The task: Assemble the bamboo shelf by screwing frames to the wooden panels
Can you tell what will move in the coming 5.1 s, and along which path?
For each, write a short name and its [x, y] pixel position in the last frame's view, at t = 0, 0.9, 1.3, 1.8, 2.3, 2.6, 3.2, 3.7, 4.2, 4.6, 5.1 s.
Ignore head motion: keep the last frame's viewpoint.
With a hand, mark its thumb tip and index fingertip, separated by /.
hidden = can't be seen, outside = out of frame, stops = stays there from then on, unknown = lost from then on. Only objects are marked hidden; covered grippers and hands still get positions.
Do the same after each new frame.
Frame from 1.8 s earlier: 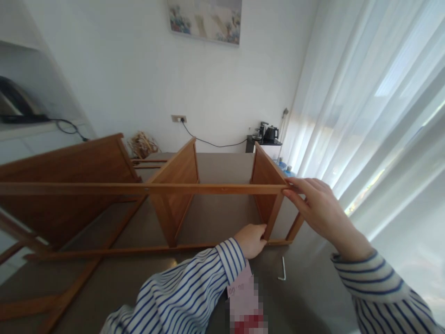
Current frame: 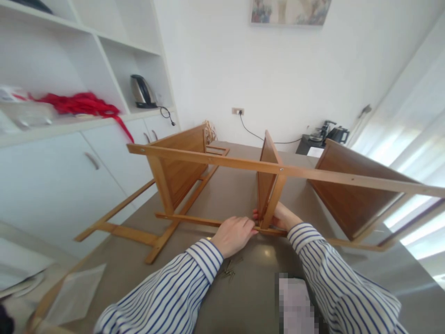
bamboo shelf section with three panels: [268, 179] [268, 181] [268, 178] [274, 176] [284, 158] [288, 150] [286, 146] [289, 133] [297, 166] [301, 178] [299, 179]
left hand: [257, 233]/[250, 231] [258, 235]/[253, 233] [259, 235]/[252, 233] [246, 242]/[249, 237] [191, 192]/[182, 183] [190, 173]/[190, 177] [192, 169]/[191, 177] [189, 148]/[186, 156] [194, 151]/[192, 158] [201, 163]/[198, 171] [209, 180]/[201, 179]
right hand: [261, 203]/[258, 206] [257, 209]/[256, 212] [272, 235]/[273, 237] [274, 234]/[283, 233] [293, 217]/[308, 215] [309, 202]/[322, 200] [391, 214]/[395, 210] [379, 183]/[377, 193] [406, 203]/[405, 216] [423, 213]/[423, 225] [406, 225]/[410, 229]

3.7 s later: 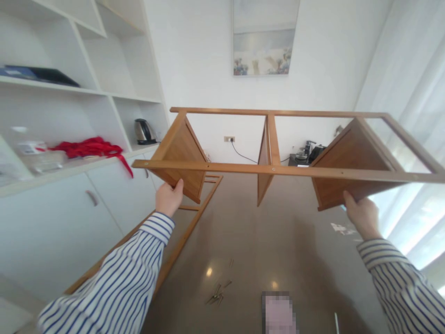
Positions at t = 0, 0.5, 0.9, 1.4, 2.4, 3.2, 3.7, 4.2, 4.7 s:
bamboo shelf section with three panels: [266, 160] [276, 188] [282, 199] [281, 200] [281, 199] [281, 210] [280, 213] [284, 209] [283, 212]
ladder-shaped bamboo side frame: [182, 208] [182, 208] [182, 208] [182, 208] [182, 208] [182, 208] [182, 208] [182, 208] [173, 216]
left hand: [181, 181]/[179, 187] [185, 183]/[184, 189] [191, 193]/[189, 199] [198, 207]/[192, 206] [188, 192]/[188, 194] [196, 191]/[198, 188] [198, 222]/[199, 222] [207, 225]/[208, 224] [184, 256]/[176, 256]
right hand: [345, 195]/[348, 204] [367, 211]/[373, 223] [382, 219]/[389, 229] [374, 231]/[382, 235] [395, 198]/[403, 201] [379, 195]/[389, 203] [281, 231]/[285, 226] [294, 222]/[298, 221] [299, 246]/[302, 234]

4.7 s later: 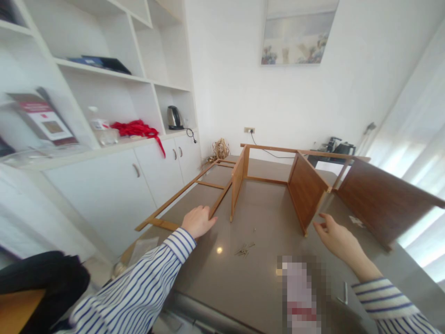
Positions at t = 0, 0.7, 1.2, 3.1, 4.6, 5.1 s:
ladder-shaped bamboo side frame: [211, 186] [209, 187] [209, 186] [187, 177] [318, 217] [324, 228]
left hand: [217, 218]/[209, 218] [208, 229]/[202, 228] [213, 221]/[206, 224] [168, 209]/[170, 208] [232, 225]/[229, 227] [243, 238]/[242, 241]
right hand: [316, 225]/[319, 217] [282, 245]/[278, 234] [255, 248]/[250, 240] [260, 217]/[257, 224] [391, 196]/[396, 187] [385, 196]/[377, 190]

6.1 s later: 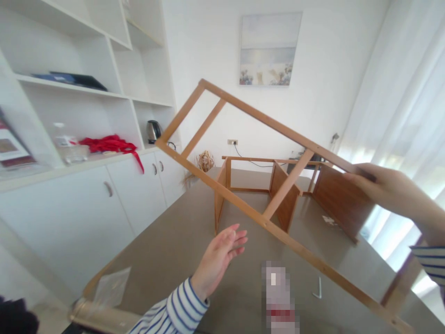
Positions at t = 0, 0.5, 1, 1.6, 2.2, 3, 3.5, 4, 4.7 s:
ladder-shaped bamboo side frame: [289, 190] [289, 162] [320, 165] [316, 194] [325, 208] [301, 222] [298, 217] stops
left hand: [233, 233]/[238, 228] [256, 287]/[259, 249] [233, 252]/[239, 251] [224, 227]/[230, 237] [214, 209]/[217, 223] [220, 210]/[216, 220] [222, 208]/[218, 217] [223, 207]/[219, 216] [220, 207]/[213, 206]

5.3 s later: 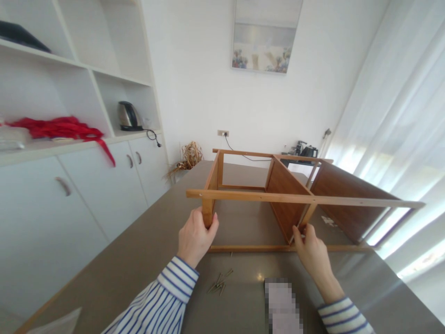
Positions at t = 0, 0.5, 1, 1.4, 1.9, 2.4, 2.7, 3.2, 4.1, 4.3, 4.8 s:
small metal screw: [231, 254] [231, 254] [231, 254] [231, 254] [231, 254] [231, 254] [232, 261] [235, 247] [244, 208] [245, 198] hidden
left hand: [214, 217]/[205, 212] [216, 218]/[208, 213] [220, 215]/[211, 210] [218, 211]/[211, 206] [217, 217]/[211, 211] [218, 216]/[211, 212] [219, 218]/[212, 212] [219, 220]/[211, 208] [220, 221]/[210, 200] stops
right hand: [295, 232]/[301, 234] [295, 232]/[301, 234] [297, 230]/[302, 231] [294, 228]/[300, 230] [299, 236]/[301, 229] [255, 258]/[255, 263] [237, 257]/[239, 263] [240, 264]/[236, 263] [251, 218]/[247, 210] [253, 199]/[249, 196] [262, 188]/[261, 184]

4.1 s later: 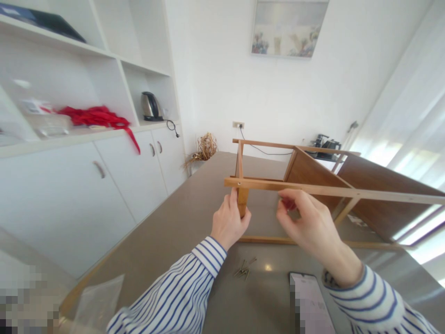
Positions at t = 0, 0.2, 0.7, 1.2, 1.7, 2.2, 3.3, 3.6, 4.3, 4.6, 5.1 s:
ladder-shaped bamboo side frame: [341, 216] [342, 216] [345, 216] [348, 218] stops
small metal screw: [280, 195] [282, 184] hidden hidden hidden hidden hidden hidden hidden hidden hidden
left hand: [244, 209]/[234, 187] [242, 208]/[234, 188] [244, 210]/[235, 189] [245, 211]/[236, 188] [247, 212]/[238, 189] [249, 214]/[237, 190] [249, 219]/[237, 198] [246, 218]/[240, 208] stops
right hand: [285, 206]/[280, 198] [288, 187]/[284, 183] [295, 176]/[293, 172] [297, 177]/[294, 171] [298, 179]/[295, 175] [299, 180]/[297, 175] [302, 177]/[300, 172] [301, 177]/[300, 172] [300, 179]/[297, 173] [298, 180]/[296, 173] [301, 178]/[301, 171]

